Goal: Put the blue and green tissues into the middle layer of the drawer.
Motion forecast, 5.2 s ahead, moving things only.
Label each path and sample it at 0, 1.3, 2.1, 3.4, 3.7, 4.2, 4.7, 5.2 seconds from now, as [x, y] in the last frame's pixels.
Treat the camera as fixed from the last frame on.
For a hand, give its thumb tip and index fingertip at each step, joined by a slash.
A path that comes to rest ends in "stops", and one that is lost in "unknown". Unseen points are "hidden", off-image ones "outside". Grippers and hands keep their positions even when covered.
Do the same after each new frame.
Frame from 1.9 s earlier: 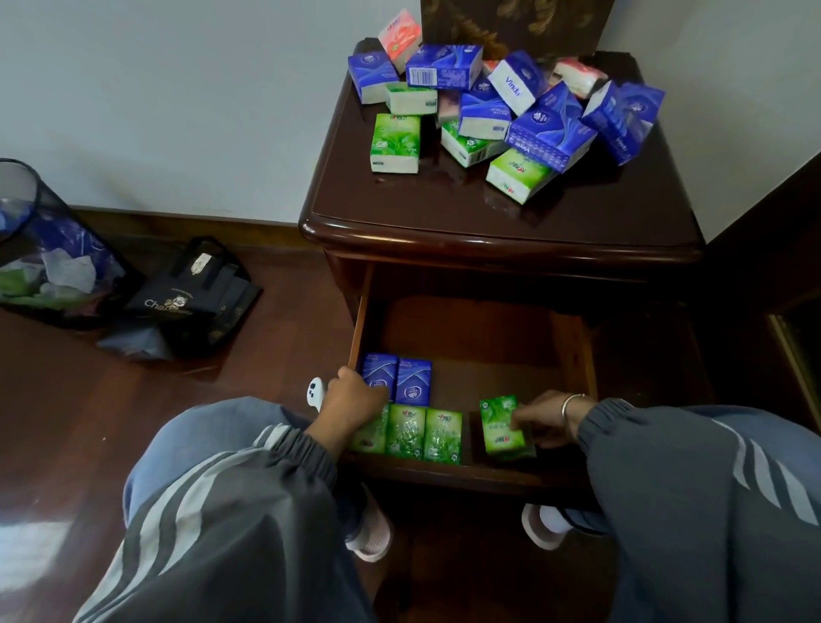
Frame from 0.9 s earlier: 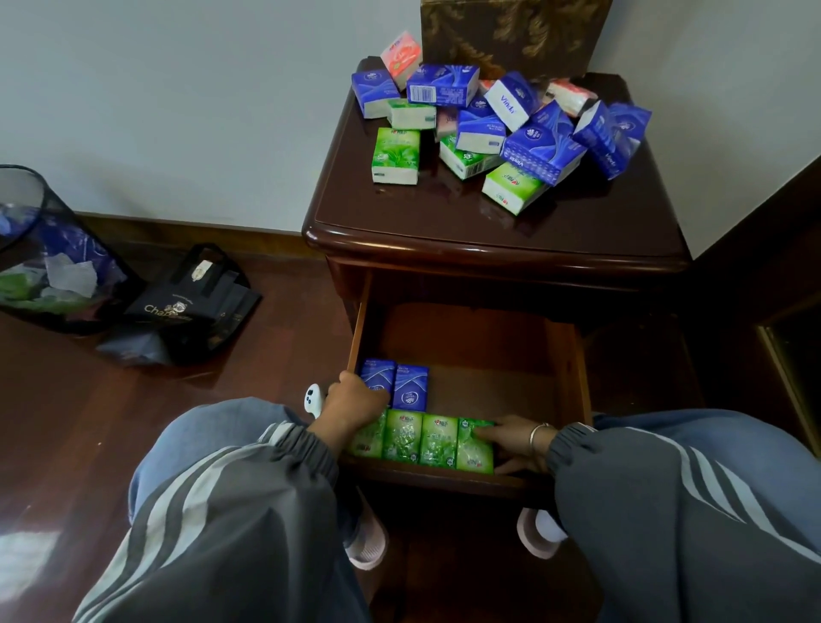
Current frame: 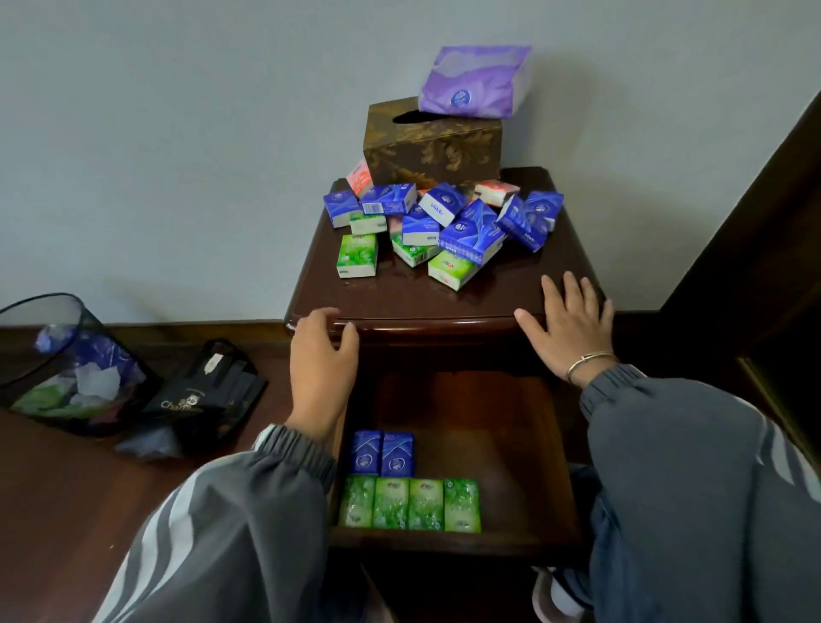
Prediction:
blue tissue pack: [389, 199] [357, 178] [299, 262] [299, 264] [302, 263] [251, 344] [390, 424] [388, 408]
green tissue pack: [368, 224] [353, 208] hidden hidden hidden [295, 365] [412, 463] [410, 468]
blue tissue pack: [472, 233] [472, 233] [467, 235] [453, 271] [452, 285] [483, 403] [456, 428] [458, 403]
green tissue pack: [453, 268] [453, 268] [450, 267] [449, 297] [446, 309] [464, 429] [438, 453] [427, 436]
left hand: [347, 323]/[337, 311] [352, 209]/[344, 171] [302, 291]/[287, 268] [304, 295]/[288, 267] [302, 297]/[288, 265] [291, 361]/[265, 356] [413, 439]/[412, 437] [422, 438]/[429, 420]
right hand: [520, 310]/[547, 277] [521, 311]/[543, 279] [445, 269]/[479, 227] [434, 307]/[445, 251] [434, 321]/[443, 266] [448, 441]/[466, 386] [424, 471]/[446, 391] [438, 411]/[440, 385]

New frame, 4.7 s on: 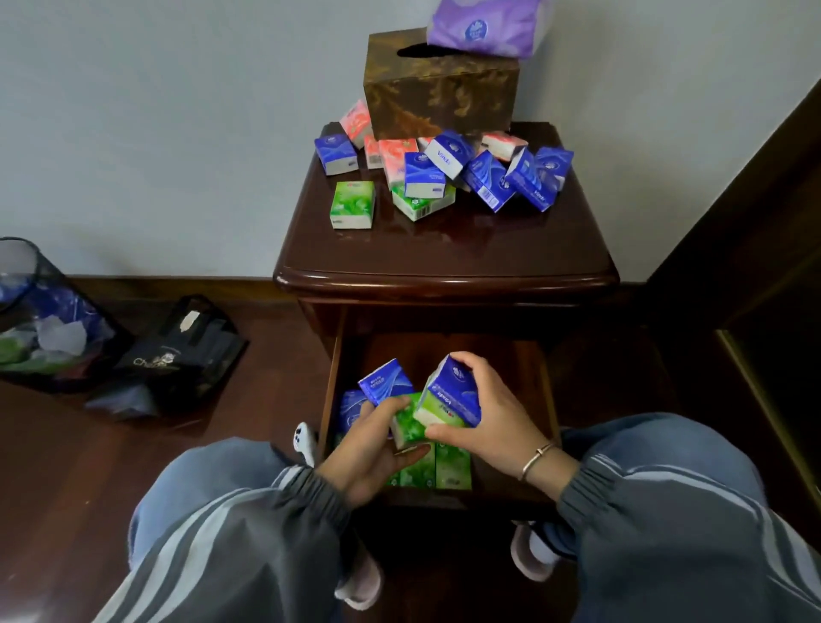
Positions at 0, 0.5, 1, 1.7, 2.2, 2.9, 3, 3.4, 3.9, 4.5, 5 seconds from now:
blue tissue pack: [386, 384] [385, 369] [435, 388] [449, 362] [416, 366] [427, 398] [427, 411] [452, 388] hidden hidden hidden
green tissue pack: [408, 424] [407, 427] [444, 479] [434, 416] [413, 418] hidden hidden hidden hidden hidden [343, 363]
blue tissue pack: [455, 389] [456, 364] [471, 372] [491, 348] [465, 351] [461, 411] [458, 411] [438, 375] [443, 375] [421, 414] [421, 416]
green tissue pack: [436, 414] [422, 396] [434, 450] [416, 403] [400, 409] [401, 430] [407, 435] [410, 410] [335, 362] [345, 364] [372, 354]
left hand: [411, 400]/[408, 398] [421, 399]/[425, 382] [420, 442]/[453, 399] [410, 394]/[431, 376] [406, 374]/[418, 381] [421, 397]/[421, 414] [425, 395]/[428, 412] [431, 380]/[434, 386] [337, 354]/[346, 354] [342, 354]/[336, 332] [375, 355]/[334, 335]
right hand: [424, 432]/[447, 352] [438, 372]/[440, 346] [443, 387]/[446, 362] [459, 346]/[464, 339] [441, 353]/[459, 332] [458, 405]/[453, 375] [451, 398]/[451, 370] [436, 361]/[438, 340] [439, 366]/[443, 350] [416, 402]/[416, 389] [418, 358]/[407, 371]

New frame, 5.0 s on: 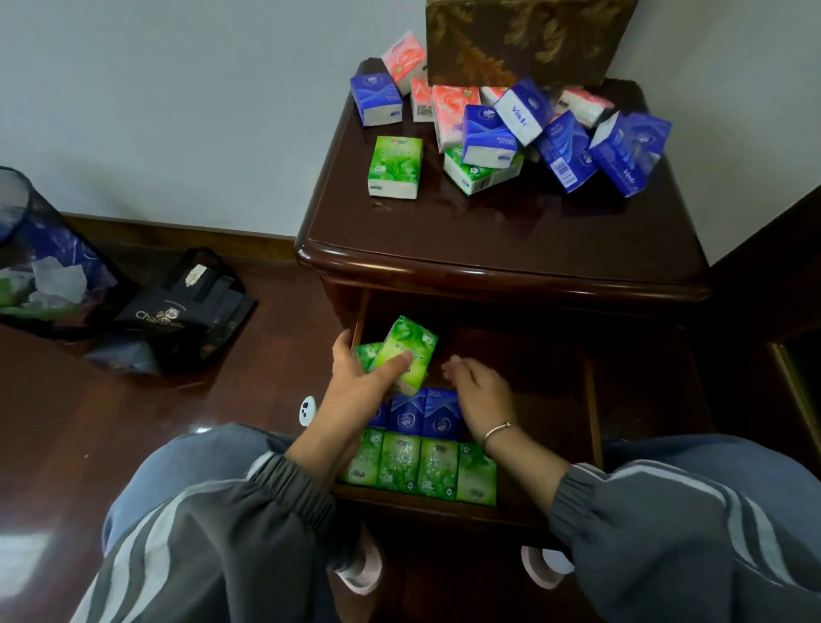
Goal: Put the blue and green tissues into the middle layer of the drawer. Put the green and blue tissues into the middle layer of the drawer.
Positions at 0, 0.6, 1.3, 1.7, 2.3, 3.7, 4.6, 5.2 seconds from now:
green tissue pack: [369, 357] [434, 378] [474, 414] [471, 425] [519, 447] hidden hidden hidden
green tissue pack: [405, 353] [532, 381] [575, 418] [574, 418] [539, 425] [516, 472] stops
blue tissue pack: [523, 110] [523, 110] [523, 110] [523, 110] [523, 110] [523, 110] [526, 115] [330, 106]
blue tissue pack: [489, 136] [489, 136] [489, 136] [489, 136] [489, 136] [489, 136] [471, 124] [330, 164]
left hand: [408, 354]/[360, 321] [421, 380]/[427, 354] [482, 419]/[473, 401] [472, 434]/[466, 414] [372, 431]/[362, 412] [346, 370]/[336, 340] [534, 146]/[520, 88] [356, 143]/[319, 93]
right hand: [452, 356]/[438, 368] [557, 385]/[565, 377] [560, 445]/[560, 441] [571, 421]/[558, 412] [535, 424]/[539, 420] [636, 325]/[650, 295] [627, 266]/[641, 229] [630, 264]/[636, 234]

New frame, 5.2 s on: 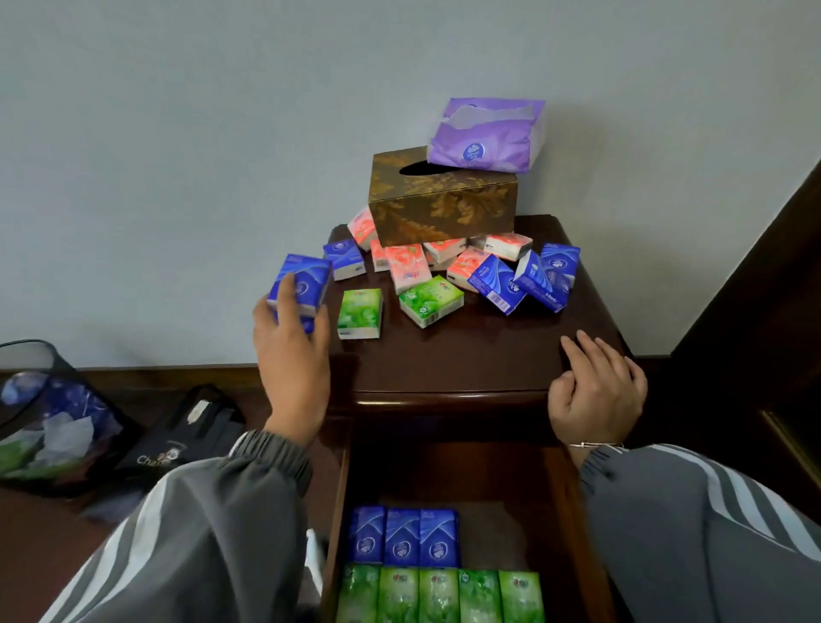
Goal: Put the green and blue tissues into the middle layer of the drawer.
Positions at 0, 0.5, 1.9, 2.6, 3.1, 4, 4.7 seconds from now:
blue tissue pack: [299, 283] [293, 320] [291, 321] [290, 326] [327, 454] [388, 482] [393, 481]
blue tissue pack: [304, 320] [307, 342] hidden hidden [324, 501] [381, 517] [382, 519]
green tissue pack: [431, 301] [431, 301] [352, 295] [390, 343] [563, 553] [548, 572] [566, 601]
green tissue pack: [361, 313] [361, 313] [347, 315] [369, 351] [541, 568] [556, 617] hidden
left hand: [320, 307]/[290, 276] [322, 348]/[294, 327] [319, 345]/[292, 326] [314, 346]/[288, 324] [339, 484]/[309, 446] [392, 504]/[373, 466] [395, 500]/[378, 465]
right hand: [566, 370]/[568, 341] [537, 355]/[541, 342] [338, 313]/[348, 290] [378, 370]/[379, 324] [551, 596]/[552, 541] [549, 597]/[554, 556] [549, 612]/[548, 558]

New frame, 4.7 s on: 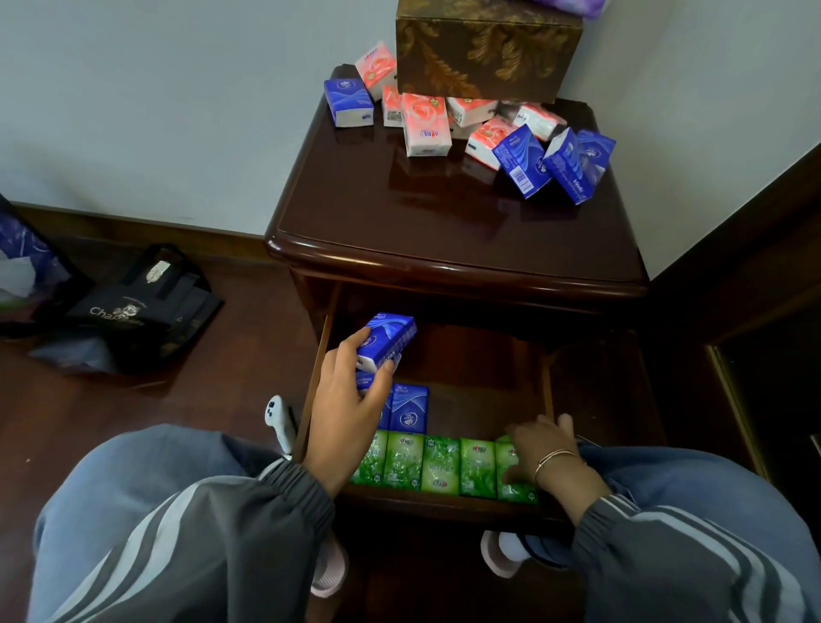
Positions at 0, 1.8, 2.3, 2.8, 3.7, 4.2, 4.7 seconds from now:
green tissue pack: [514, 468] [515, 445] [523, 454] [532, 465] [520, 478] [520, 478] [514, 465]
green tissue pack: hidden [523, 468] [513, 469] [502, 471] hidden hidden hidden
left hand: [383, 361]/[369, 327] [385, 351]/[370, 320] [385, 344]/[368, 317] [391, 347]/[376, 320] stops
right hand: [500, 473]/[506, 435] [508, 433]/[503, 406] unknown

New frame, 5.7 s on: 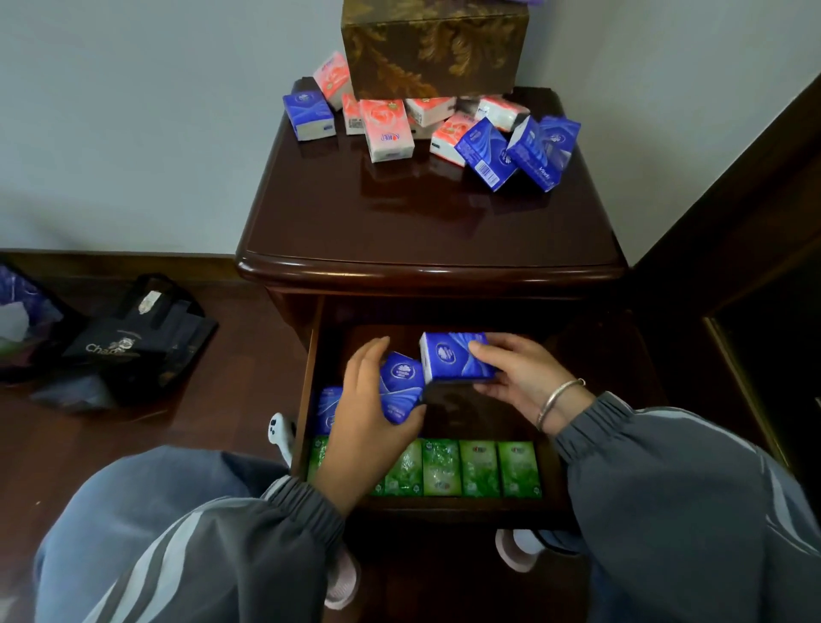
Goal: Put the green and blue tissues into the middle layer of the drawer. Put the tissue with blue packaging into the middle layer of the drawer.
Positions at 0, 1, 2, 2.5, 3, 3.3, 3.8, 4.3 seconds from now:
blue tissue pack: [457, 357] [412, 386] [445, 415] stops
blue tissue pack: [400, 385] [382, 398] hidden hidden hidden hidden hidden hidden
left hand: [422, 404]/[389, 336] [379, 376]/[390, 381] [344, 417]/[312, 395] [339, 420]/[312, 396] [339, 306]/[340, 290] [418, 205]/[411, 195] [568, 149]/[513, 116] [545, 175]/[532, 131]
right hand: [466, 345]/[466, 338] [414, 391]/[424, 394] [438, 419]/[449, 401] [437, 387]/[455, 392] [593, 210]/[632, 180] [562, 227]/[592, 202] [584, 236]/[585, 214] [588, 235]/[586, 215]

